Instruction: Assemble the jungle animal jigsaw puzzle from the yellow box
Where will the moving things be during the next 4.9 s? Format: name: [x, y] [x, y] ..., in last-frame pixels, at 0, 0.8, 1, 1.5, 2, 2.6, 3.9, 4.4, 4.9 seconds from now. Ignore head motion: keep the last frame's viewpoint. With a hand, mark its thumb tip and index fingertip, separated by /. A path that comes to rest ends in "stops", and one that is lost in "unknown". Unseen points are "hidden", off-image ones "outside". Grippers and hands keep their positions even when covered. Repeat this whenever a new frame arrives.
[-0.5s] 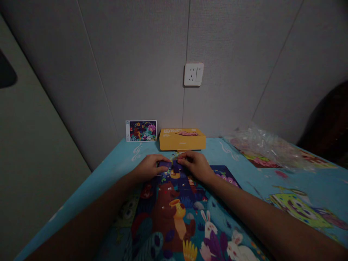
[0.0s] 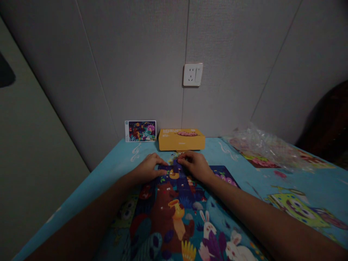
purple corner puzzle piece: [162, 169] [161, 163] [157, 167] [150, 163] [154, 163] [155, 165] [151, 159] stops
left hand: [166, 173]/[167, 166] [167, 163]/[169, 159] [158, 164]/[158, 162] [155, 157]/[155, 159] [157, 164]/[161, 153] [157, 162]/[160, 160] [153, 154]/[156, 151] [152, 158]/[156, 156] [151, 160]/[155, 157]
right hand: [179, 160]/[178, 161] [173, 167]/[169, 163] [175, 164]/[171, 161] [176, 165]/[172, 164] [175, 166]/[171, 167] stops

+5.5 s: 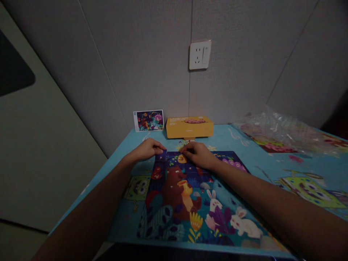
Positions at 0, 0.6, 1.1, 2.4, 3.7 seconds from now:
left hand: [162, 153]/[166, 152] [165, 155]/[164, 155] [166, 159]/[165, 154] [165, 159]/[166, 153] [167, 183]/[170, 160]
right hand: [185, 153]/[180, 153] [185, 153]/[181, 154] [186, 153]/[181, 154] [186, 152]/[182, 154] [213, 188]/[204, 164]

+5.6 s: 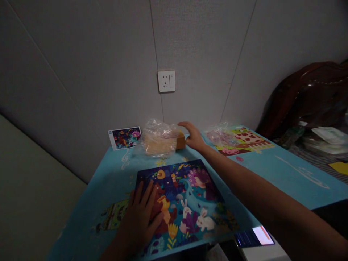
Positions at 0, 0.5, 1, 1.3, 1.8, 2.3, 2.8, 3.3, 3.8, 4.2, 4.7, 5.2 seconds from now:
dark forest animal jigsaw puzzle: [174, 201] [174, 201] [174, 201] [174, 201] [187, 200] [204, 196] [205, 194] [206, 193] [208, 192] [212, 191] [227, 186] [243, 183]
clear plastic bag: [220, 136] [206, 124] [147, 135] [151, 141] stops
left hand: [158, 211]/[157, 187] [160, 212]/[158, 187] [158, 212]/[157, 186] [160, 216]/[158, 187] [174, 221]/[171, 189] [196, 216]/[191, 185] [197, 213]/[191, 183] [173, 243]/[183, 199] [173, 245]/[185, 200] [178, 243]/[188, 200] [202, 234]/[207, 195] [229, 231]/[224, 192]
right hand: [185, 137]/[180, 124] [210, 133]/[210, 133] [141, 143]/[138, 138] [163, 174]/[162, 159] [221, 196]/[216, 179] [242, 195]/[235, 179] [240, 189]/[232, 173] [240, 187]/[232, 173] [243, 186]/[234, 171] [247, 186]/[237, 172] [260, 182]/[250, 169] [277, 180]/[266, 167]

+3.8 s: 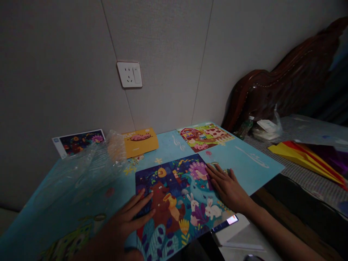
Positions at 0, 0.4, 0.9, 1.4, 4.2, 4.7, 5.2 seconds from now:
dark forest animal jigsaw puzzle: [180, 194] [184, 192] [197, 183] [211, 177] [200, 183] stops
clear plastic bag: [79, 173] [79, 173] [79, 173] [79, 173] hidden [151, 116] [204, 131]
left hand: outside/[155, 211] outside/[159, 209] [174, 245]/[179, 198] [200, 233]/[195, 190] unknown
right hand: [212, 180]/[204, 167] [215, 179]/[207, 167] [225, 173]/[217, 162] [237, 168]/[229, 158] unknown

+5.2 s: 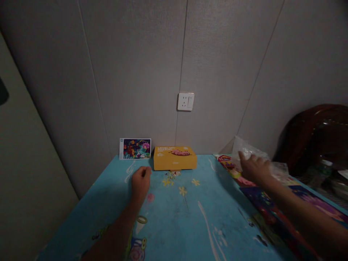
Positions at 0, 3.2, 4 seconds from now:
clear plastic bag: [258, 161] [250, 163] [250, 163]
left hand: [149, 169]/[150, 172] [163, 172]/[157, 151] [163, 172]/[157, 152]
right hand: [237, 167]/[235, 154] [169, 179]/[173, 165] [164, 181]/[168, 167]

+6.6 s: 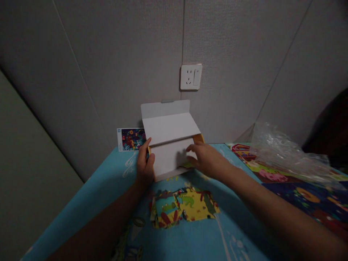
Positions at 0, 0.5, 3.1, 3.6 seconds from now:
yellow puzzle box: [174, 149] [175, 148] [187, 147] [176, 156]
small bunch of yellow-green puzzle pieces: [191, 164] [193, 163] [201, 181] [201, 181]
right hand: [188, 159]/[187, 156] [201, 156]/[196, 153] [214, 131]/[211, 123] [194, 144]/[191, 144]

